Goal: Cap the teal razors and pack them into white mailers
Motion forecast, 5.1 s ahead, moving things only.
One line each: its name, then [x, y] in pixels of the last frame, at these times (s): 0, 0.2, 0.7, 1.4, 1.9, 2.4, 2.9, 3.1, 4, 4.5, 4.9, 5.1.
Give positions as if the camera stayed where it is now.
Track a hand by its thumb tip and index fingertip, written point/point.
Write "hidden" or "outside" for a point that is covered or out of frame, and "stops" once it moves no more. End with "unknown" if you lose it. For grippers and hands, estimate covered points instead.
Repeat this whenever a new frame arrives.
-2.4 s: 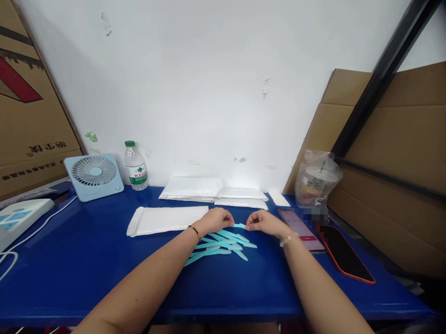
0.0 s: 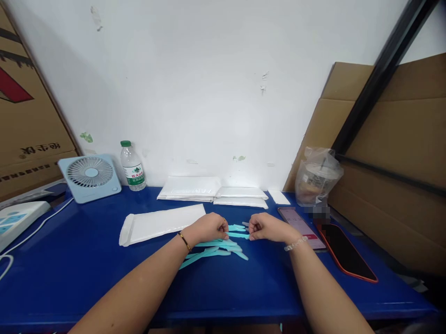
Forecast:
teal razor: [198, 256] [198, 256] [198, 256] [198, 256] [198, 256] [198, 256] [198, 256] [198, 256] [198, 256] [195, 259] [222, 221] [222, 224]
left hand: [230, 239]/[226, 236] [227, 235]/[223, 231] [224, 244]/[220, 237] [223, 243]/[221, 236] [226, 227]/[222, 228] [227, 244]/[224, 239] [222, 227]/[222, 229] [223, 230]/[222, 225] [223, 229]/[223, 226] [223, 221]/[222, 221] stops
right hand: [251, 239]/[252, 236] [254, 237]/[256, 233] [232, 243]/[236, 241] [239, 241]/[242, 238] [251, 227]/[252, 229] [245, 252]/[246, 248] [251, 229]/[252, 230] [246, 231]/[248, 230] [252, 224]/[253, 227] [215, 253]/[213, 250] [244, 220]/[244, 220] [246, 222]/[244, 220]

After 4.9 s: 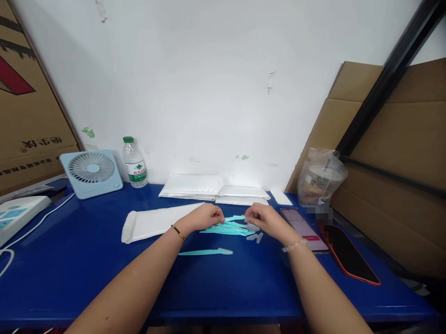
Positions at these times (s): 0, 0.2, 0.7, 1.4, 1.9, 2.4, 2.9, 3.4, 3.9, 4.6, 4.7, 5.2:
teal razor: [206, 252] [206, 252] [224, 238] [218, 221] [222, 221] [222, 210] [219, 211] [220, 211] [220, 214] [223, 238] stops
left hand: [223, 221]/[222, 226] [225, 224]/[222, 223] [224, 244]/[222, 242] [232, 223]/[225, 224] [233, 223]/[226, 224] [228, 212]/[225, 212] [227, 213]/[225, 211] [228, 213]/[225, 212] [229, 217]/[228, 215] [230, 236]/[229, 228] [226, 232]/[226, 229] [230, 226]/[226, 225]
right hand: [247, 220]/[247, 220] [249, 222]/[247, 219] [239, 238]/[237, 236] [248, 219]/[243, 211] [246, 220]/[242, 216] [254, 205]/[250, 201] [249, 206]/[247, 208] [247, 210]/[244, 206] [241, 214]/[238, 210] [255, 239]/[253, 236] [255, 236]/[253, 234] [251, 218]/[252, 220]

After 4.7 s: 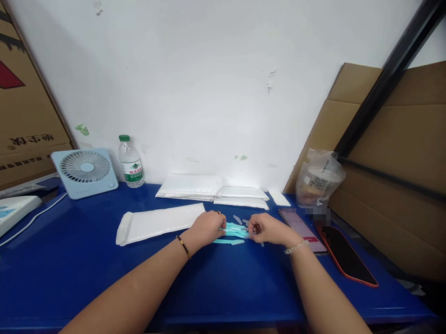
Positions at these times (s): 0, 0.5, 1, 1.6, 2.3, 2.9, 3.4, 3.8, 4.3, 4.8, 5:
teal razor: hidden [227, 225] [229, 240] [227, 251] stops
left hand: [225, 234]/[225, 230] [229, 227]/[225, 226] [230, 243]/[227, 238] [226, 234]/[228, 230] [230, 222]/[225, 222] [231, 230]/[227, 228] [225, 227]/[226, 225] [226, 228]/[229, 225] [227, 221]/[226, 223] stops
right hand: [254, 238]/[252, 236] [250, 220]/[251, 221] [254, 237]/[251, 234] [256, 233]/[253, 234] [256, 210]/[254, 208] [246, 227]/[242, 223] [259, 233]/[256, 231] [257, 221]/[255, 223] [254, 220]/[255, 221] [249, 223]/[249, 223] [249, 226]/[249, 225]

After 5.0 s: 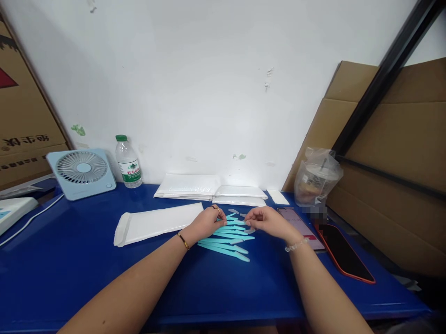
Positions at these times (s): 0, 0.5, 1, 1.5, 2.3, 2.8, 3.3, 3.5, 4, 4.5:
left hand: [226, 222]/[225, 224] [223, 220]/[225, 222] [229, 220]/[232, 224] [230, 220]/[232, 224] [230, 238]/[227, 236] [226, 240]/[225, 238] [219, 232]/[219, 237] [220, 232]/[219, 237] [227, 235]/[225, 232] [224, 233]/[222, 233]
right hand: [247, 225]/[247, 225] [253, 220]/[254, 220] [252, 213]/[253, 214] [252, 214]/[252, 214] [259, 221]/[256, 217] [259, 224]/[260, 223] [260, 236]/[260, 236] [256, 237]/[256, 237] [250, 220]/[246, 221] [254, 237]/[255, 234]

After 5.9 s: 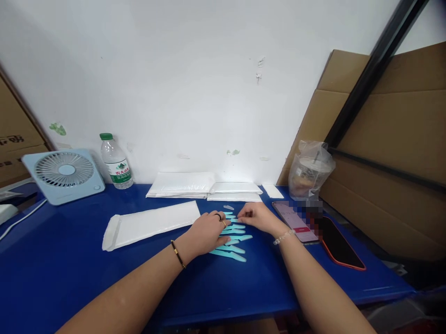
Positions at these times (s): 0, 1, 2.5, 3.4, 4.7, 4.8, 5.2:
white padded mailer: [151, 224] [151, 224] [151, 224] [151, 224] [179, 200] [182, 191] [180, 193]
bunch of teal razors: [229, 237] [229, 237] [225, 231] [220, 224] [248, 216] hidden [169, 204]
left hand: [230, 240]/[229, 227] [232, 239]/[222, 219] [221, 238]/[220, 231] [243, 232]/[232, 233] [173, 180]/[184, 182] [178, 184]/[184, 180] [187, 185]/[191, 180]
right hand: [240, 220]/[238, 221] [237, 213]/[235, 213] [236, 236]/[229, 232] [244, 219]/[225, 193] [243, 201]/[234, 208] [232, 230]/[216, 225] [194, 189]/[190, 193]

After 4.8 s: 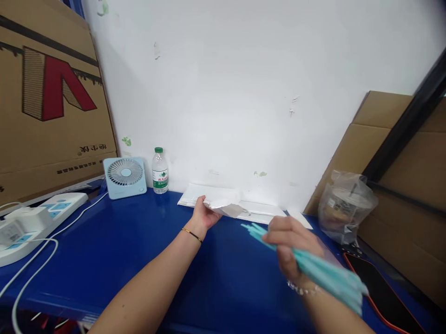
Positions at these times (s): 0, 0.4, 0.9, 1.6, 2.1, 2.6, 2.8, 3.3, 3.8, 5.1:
white padded mailer: [223, 203] [225, 204] [226, 197] [229, 183] [211, 185] [205, 189] stops
white padded mailer: [261, 210] [261, 210] [261, 210] [261, 210] [261, 210] [261, 210] [256, 208] [281, 207] [233, 214] [217, 186]
bunch of teal razors: [307, 263] [265, 213] [248, 181] hidden hidden hidden hidden hidden hidden hidden
right hand: [277, 245]/[260, 238] [243, 204]/[235, 206] [228, 191]/[231, 186] [266, 168]/[267, 163] [250, 185]/[254, 174] [254, 200]/[251, 191] [273, 218]/[262, 206] [299, 205]/[295, 204] [250, 219]/[244, 215] [262, 215]/[265, 229]

